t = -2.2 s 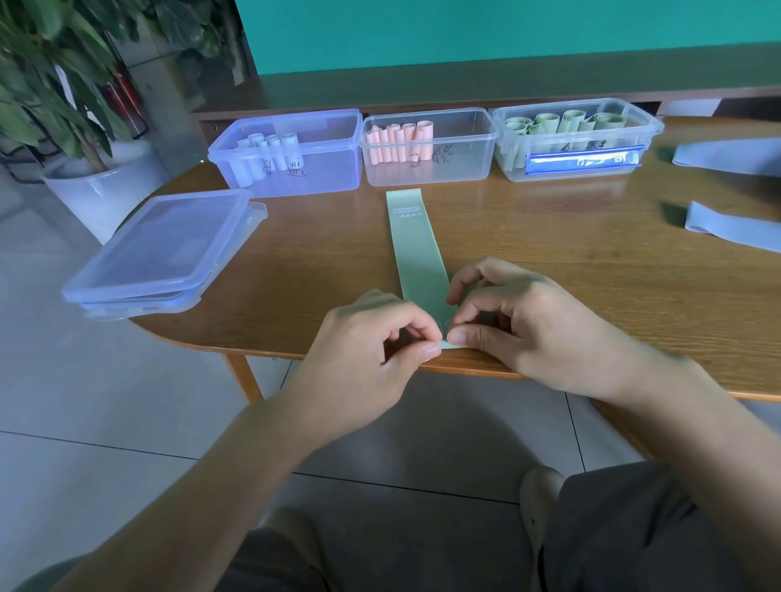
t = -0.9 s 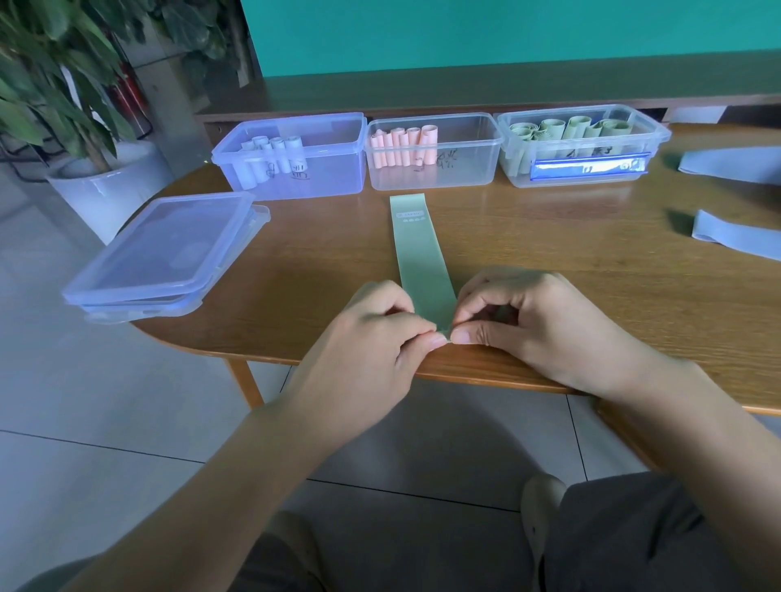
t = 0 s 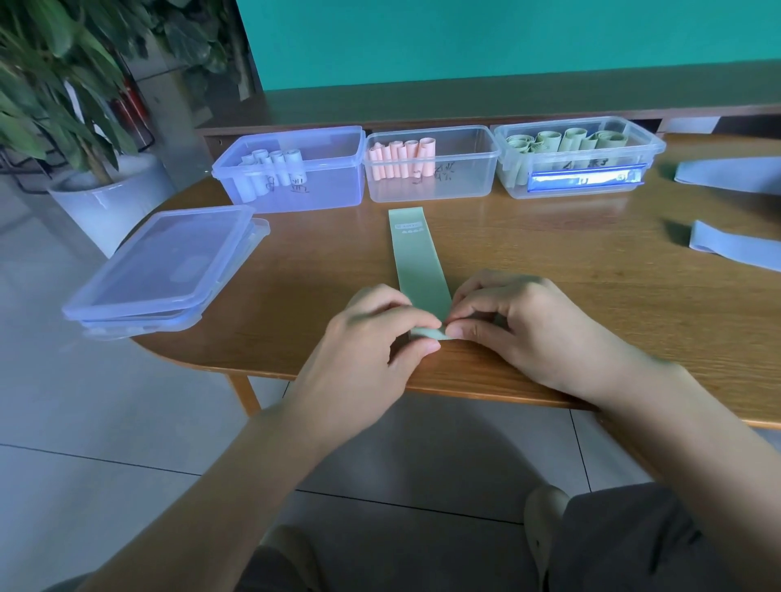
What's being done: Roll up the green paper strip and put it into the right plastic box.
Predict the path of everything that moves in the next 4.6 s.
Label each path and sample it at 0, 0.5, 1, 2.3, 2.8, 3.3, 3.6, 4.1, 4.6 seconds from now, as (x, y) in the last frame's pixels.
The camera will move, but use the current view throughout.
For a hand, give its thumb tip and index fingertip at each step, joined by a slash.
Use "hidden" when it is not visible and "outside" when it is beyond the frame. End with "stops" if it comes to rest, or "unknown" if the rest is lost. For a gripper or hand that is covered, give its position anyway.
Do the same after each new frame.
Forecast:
left hand: (430, 339)/(430, 322) (424, 314)/(424, 308) (424, 317)/(418, 305) (419, 335)/(418, 328) (419, 321)/(417, 310) (411, 303)/(414, 289) (416, 310)/(416, 289) (409, 297)/(413, 277) (405, 288)/(410, 265)
right hand: (450, 331)/(445, 329) (451, 328)/(447, 318) (448, 313)/(447, 305) (452, 336)/(443, 326) (442, 325)/(432, 309) (443, 315)/(438, 302) (439, 304)/(432, 288) (433, 297)/(423, 275) (429, 303)/(417, 267)

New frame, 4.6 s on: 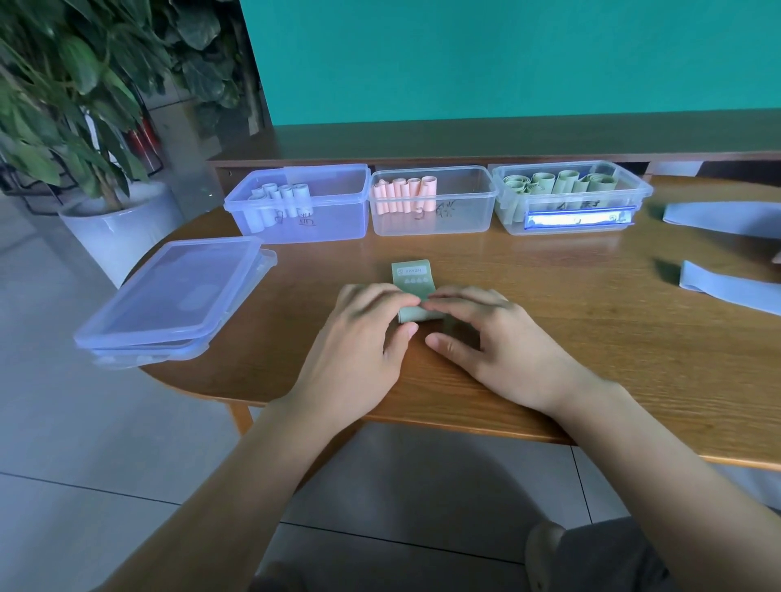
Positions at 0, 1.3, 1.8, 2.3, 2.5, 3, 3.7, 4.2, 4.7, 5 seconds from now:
green paper strip: (416, 290) (432, 341) (431, 334) (430, 326) (429, 323) (434, 308) (433, 281) (517, 220) (575, 161) (564, 183)
left hand: (408, 322)/(413, 300) (412, 354)/(421, 339) (421, 351)/(426, 326) (418, 335)/(423, 307) (418, 333)/(424, 310) (423, 318)/(428, 294) (433, 288)/(431, 266) (513, 229)/(515, 212) (550, 174)/(536, 162) (542, 185)/(529, 179)
right hand: (431, 337)/(420, 302) (449, 362)/(449, 345) (449, 335)/(445, 333) (443, 340)/(439, 318) (446, 330)/(440, 307) (445, 323)/(439, 289) (452, 280)/(448, 260) (541, 224)/(539, 213) (595, 158)/(598, 146) (574, 175)/(575, 167)

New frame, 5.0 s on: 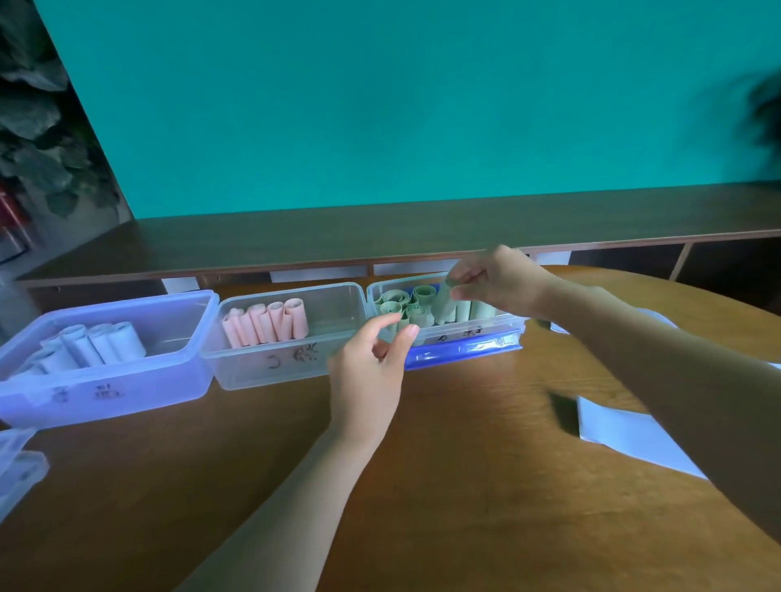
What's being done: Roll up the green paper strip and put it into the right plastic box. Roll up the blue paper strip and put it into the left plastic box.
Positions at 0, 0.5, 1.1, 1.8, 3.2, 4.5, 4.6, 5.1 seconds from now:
blue paper strip: (637, 436) (637, 436) (637, 436) (637, 436) (754, 452) (301, 530) (292, 525) (281, 565)
left hand: (410, 325)/(399, 312) (416, 331)/(401, 313) (418, 335)/(400, 314) (423, 344)/(400, 311) (590, 429)/(607, 422) (121, 544)/(120, 513) (111, 530)/(112, 502) (152, 443)/(164, 433)
right hand: (451, 294)/(453, 282) (437, 313)/(441, 293) (431, 312)/(438, 305) (458, 315)/(462, 297) (670, 463)/(671, 475) (432, 522)/(440, 454) (428, 504)/(430, 451) outside

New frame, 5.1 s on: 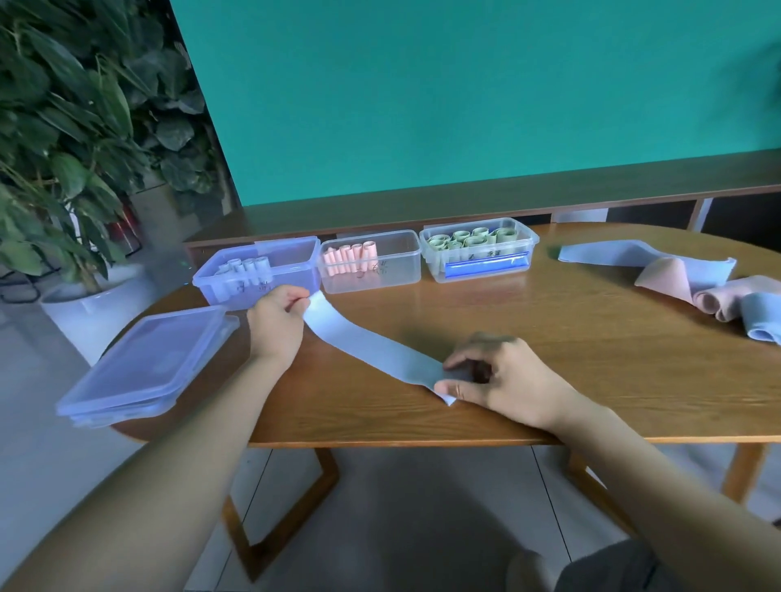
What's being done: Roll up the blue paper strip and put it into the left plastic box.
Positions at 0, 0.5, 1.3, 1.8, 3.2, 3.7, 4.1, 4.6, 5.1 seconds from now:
blue paper strip: (376, 350) (380, 362) (365, 357) (392, 403) (391, 357) (384, 350) (378, 348) stops
left hand: (302, 299)/(306, 297) (359, 309)/(364, 303) (358, 278)/(359, 265) (362, 240)/(363, 239) (357, 284)/(360, 294) (363, 340)/(366, 328) (387, 420)/(385, 415) (392, 415)/(389, 412) (389, 399)/(384, 405)
right hand: (439, 389)/(446, 373) (408, 448)/(401, 411) (380, 250)/(378, 281) (384, 234)/(383, 236) (394, 288)/(400, 300) (393, 355)/(391, 346) (406, 423)/(404, 414) (405, 419)/(403, 410) (402, 402)/(417, 405)

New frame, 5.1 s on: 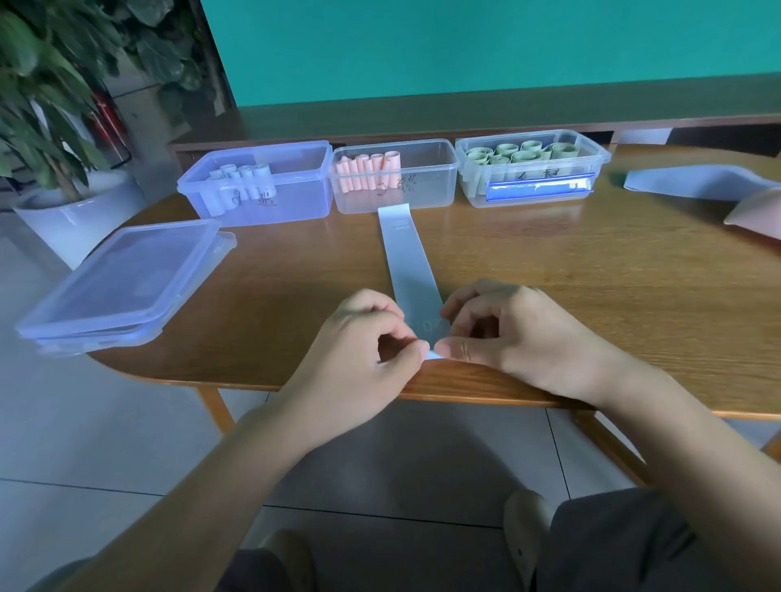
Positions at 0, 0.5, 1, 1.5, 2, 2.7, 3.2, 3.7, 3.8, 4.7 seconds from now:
blue paper strip: (411, 276) (411, 276) (411, 275) (410, 275) (410, 274) (409, 268) (409, 265) (406, 262) (407, 261) (407, 255)
left hand: (424, 344)/(416, 350) (418, 349)/(427, 353) (424, 344)/(423, 351) (418, 335)/(424, 345) (421, 342)/(422, 339) (425, 339)/(423, 323) (418, 328)/(419, 318) (414, 314)/(416, 311) (417, 317)/(418, 308) (412, 308)/(415, 299)
right hand: (439, 348)/(456, 352) (441, 350)/(439, 348) (446, 361)/(438, 355) (443, 348)/(440, 353) (438, 336)/(452, 338) (430, 317)/(447, 315) (427, 301)/(444, 303) (429, 301)/(445, 305) (428, 298)/(444, 302) (428, 298)/(438, 300)

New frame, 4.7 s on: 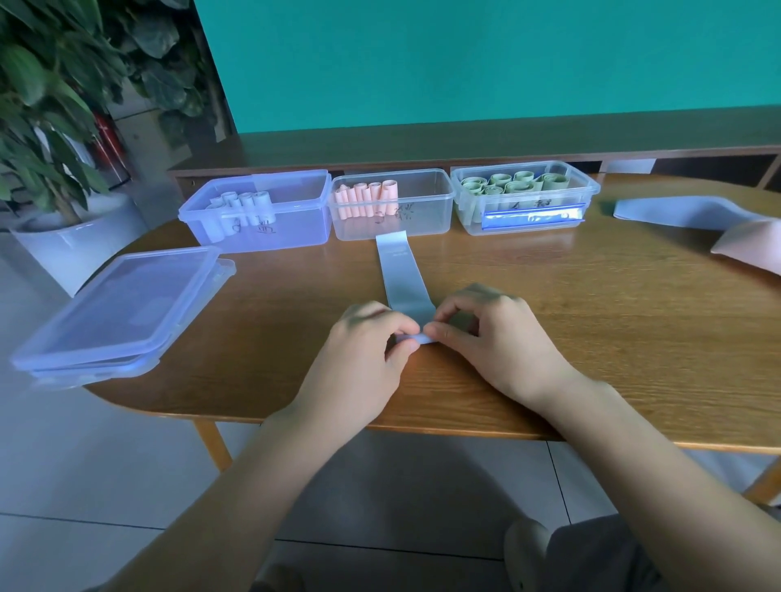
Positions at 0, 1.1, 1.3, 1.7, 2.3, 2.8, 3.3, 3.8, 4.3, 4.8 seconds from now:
blue paper strip: (405, 286) (403, 305) (403, 305) (402, 303) (402, 296) (398, 293) (400, 292) (399, 314) (397, 309) (395, 306)
left hand: (411, 338)/(414, 329) (412, 361)/(410, 343) (410, 365)/(405, 336) (405, 352)/(405, 343) (410, 348)/(407, 325) (405, 338)/(406, 318) (399, 331)/(402, 318) (398, 355)/(398, 344) (402, 350)/(401, 327) (399, 344)/(394, 327)
right hand: (426, 328)/(436, 330) (433, 354)/(428, 352) (433, 364)/(429, 350) (429, 352)/(422, 341) (424, 342)/(415, 323) (424, 328)/(417, 320) (427, 329)/(420, 313) (428, 353)/(435, 344) (422, 347)/(423, 333) (420, 339)/(417, 328)

